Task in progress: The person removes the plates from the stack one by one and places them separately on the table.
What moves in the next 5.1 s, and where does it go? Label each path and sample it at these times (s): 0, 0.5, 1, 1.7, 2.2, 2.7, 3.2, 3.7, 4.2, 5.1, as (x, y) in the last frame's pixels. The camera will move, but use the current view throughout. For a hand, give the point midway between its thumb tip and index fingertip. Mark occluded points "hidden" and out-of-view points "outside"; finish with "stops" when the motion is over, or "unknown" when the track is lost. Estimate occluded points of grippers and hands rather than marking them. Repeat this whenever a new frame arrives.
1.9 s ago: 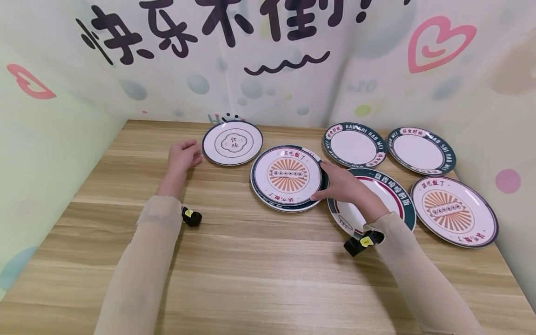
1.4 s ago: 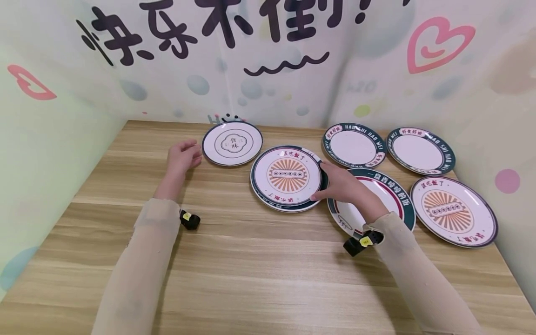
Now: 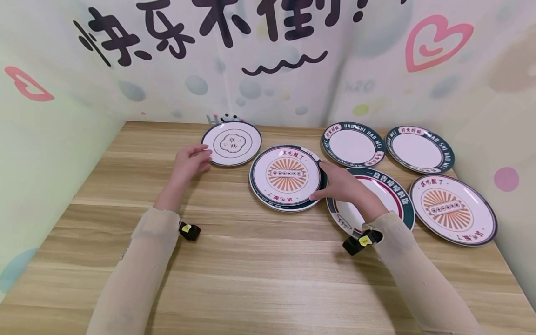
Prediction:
white plate with orange sunburst: (286, 174) (286, 174) (286, 174) (286, 174) (286, 174) (286, 174) (286, 175) (282, 174) (280, 173) (275, 169)
left hand: (208, 149) (217, 150) (227, 151) (239, 154) (247, 160) (255, 168) (254, 169) (250, 167) (250, 164) (244, 158)

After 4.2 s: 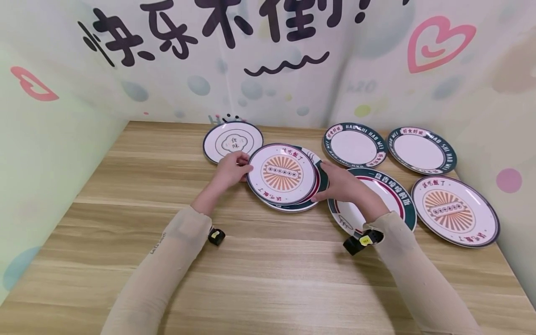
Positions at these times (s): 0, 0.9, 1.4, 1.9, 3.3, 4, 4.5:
white plate with orange sunburst: (281, 173) (276, 169) (270, 162) (261, 156) (232, 142) (209, 135) (195, 135)
left hand: (251, 164) (246, 158) (238, 152) (230, 148) (201, 139) (181, 141) (169, 143)

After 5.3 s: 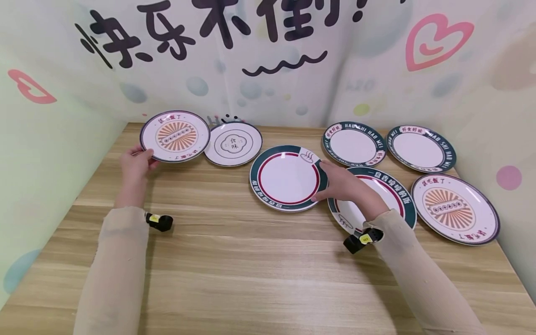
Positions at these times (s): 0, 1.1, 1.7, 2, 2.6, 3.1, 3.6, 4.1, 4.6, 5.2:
white plate with orange sunburst: (175, 136) (166, 145) stops
left hand: (152, 147) (143, 157) (142, 158) (143, 158) (138, 158) (143, 154) (153, 151) (173, 150) (201, 151) (229, 159)

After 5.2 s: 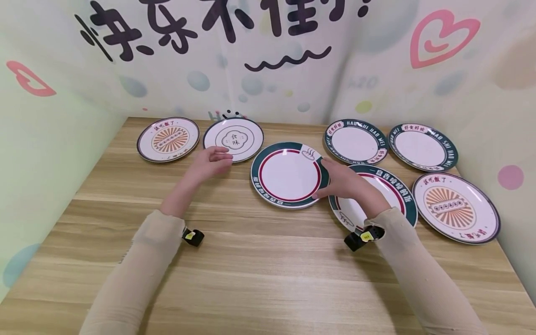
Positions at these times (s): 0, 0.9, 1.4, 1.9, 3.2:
green-rimmed plate with red ring: (290, 175) (290, 175) (290, 175) (282, 172) (201, 183)
left hand: (230, 156) (254, 169) (254, 171) (247, 163) (169, 170)

